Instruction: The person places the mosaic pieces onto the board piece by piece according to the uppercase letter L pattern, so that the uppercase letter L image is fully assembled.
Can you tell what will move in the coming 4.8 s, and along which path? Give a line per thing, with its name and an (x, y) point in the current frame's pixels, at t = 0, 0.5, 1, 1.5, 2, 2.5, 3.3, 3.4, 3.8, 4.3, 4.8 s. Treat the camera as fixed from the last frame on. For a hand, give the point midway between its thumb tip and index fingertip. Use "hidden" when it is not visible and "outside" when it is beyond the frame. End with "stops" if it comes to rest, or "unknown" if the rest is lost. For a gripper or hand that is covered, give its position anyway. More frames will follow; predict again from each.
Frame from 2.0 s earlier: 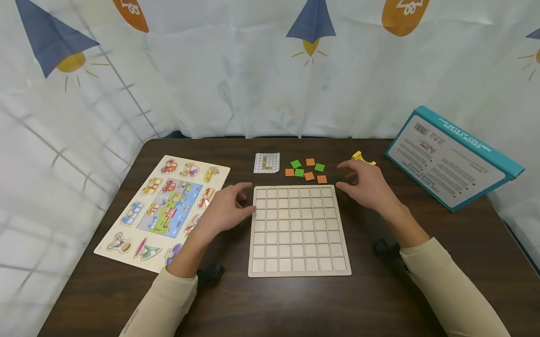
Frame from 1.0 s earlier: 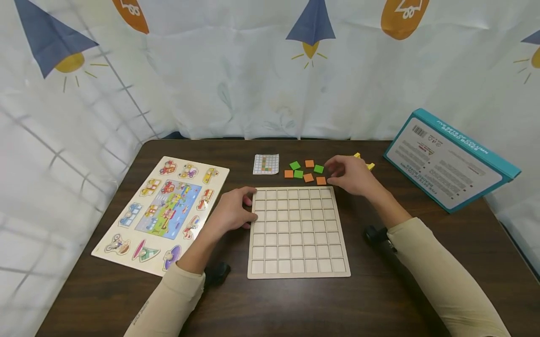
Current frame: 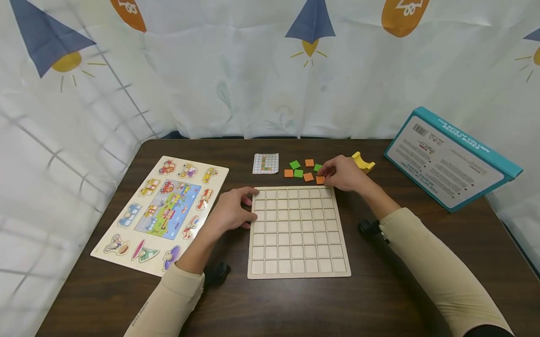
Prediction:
orange square mosaic tile: (321, 180) (319, 179) (319, 179) (318, 177) (319, 175) (318, 175) (307, 179) (305, 180) (294, 189) (283, 200) (282, 203)
right hand: (315, 180) (315, 179) (313, 179) (313, 178) (314, 176) (313, 175) (302, 181) (299, 182) (288, 191) (276, 202) (275, 205)

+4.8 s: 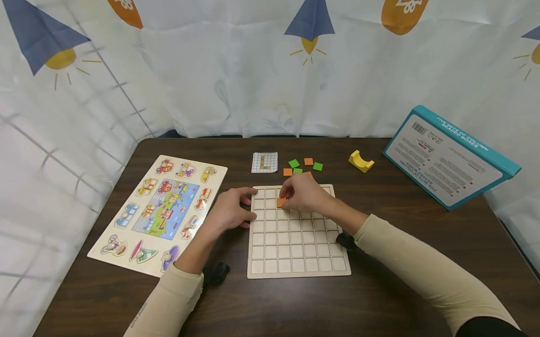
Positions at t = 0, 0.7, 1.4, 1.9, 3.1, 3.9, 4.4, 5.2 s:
right hand: (275, 204) (274, 206) (274, 202) (284, 191) (308, 164) stops

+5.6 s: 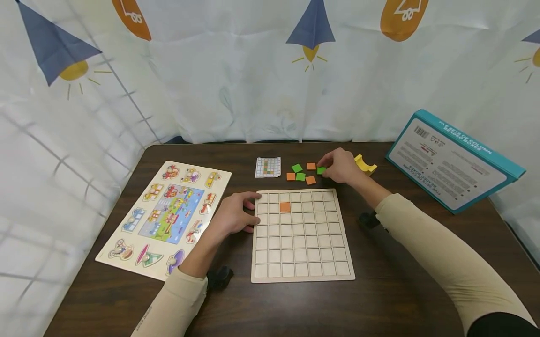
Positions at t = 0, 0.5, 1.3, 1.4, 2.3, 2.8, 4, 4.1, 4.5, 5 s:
green square mosaic tile: (321, 170) (320, 171) (316, 176) (312, 178) (292, 197) (286, 205) (286, 215) stops
right hand: (314, 170) (313, 171) (309, 177) (306, 179) (284, 200) (278, 208) (279, 218) stops

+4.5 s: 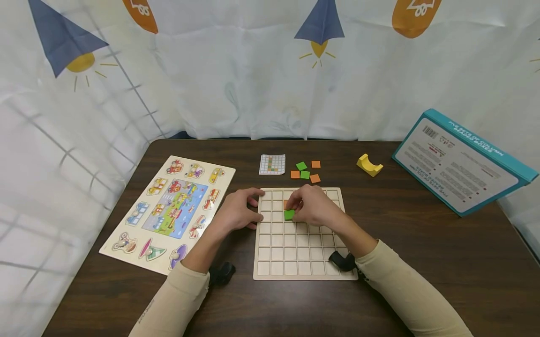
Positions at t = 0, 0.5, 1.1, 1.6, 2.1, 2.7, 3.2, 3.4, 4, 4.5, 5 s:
right hand: (283, 218) (282, 218) (285, 214) (290, 206) (304, 192) (312, 176) stops

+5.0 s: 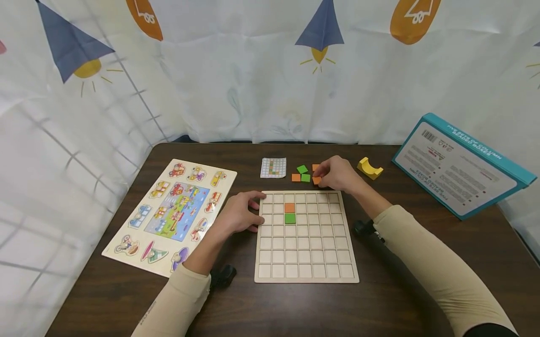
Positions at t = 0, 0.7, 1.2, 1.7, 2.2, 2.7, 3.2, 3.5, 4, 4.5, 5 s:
orange square mosaic tile: (317, 180) (316, 184) (313, 186) (310, 189) (306, 196) (301, 204) (298, 210) (296, 215) (293, 222) (290, 228) (290, 229)
right hand: (310, 181) (310, 186) (306, 188) (303, 192) (298, 199) (293, 208) (290, 215) (287, 219) (284, 227) (283, 233) (284, 233)

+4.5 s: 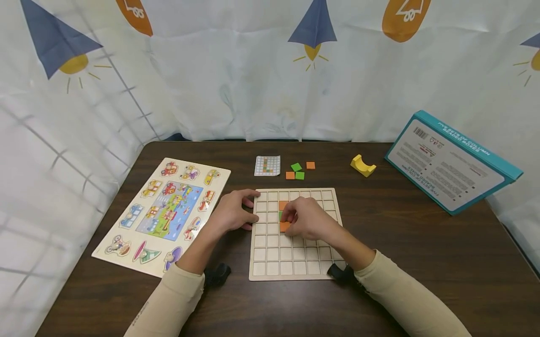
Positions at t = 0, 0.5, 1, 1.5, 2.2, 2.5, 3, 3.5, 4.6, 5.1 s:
right hand: (277, 231) (278, 231) (277, 231) (277, 232) (277, 232) (281, 225) (292, 198) (295, 182) (291, 178) (292, 178)

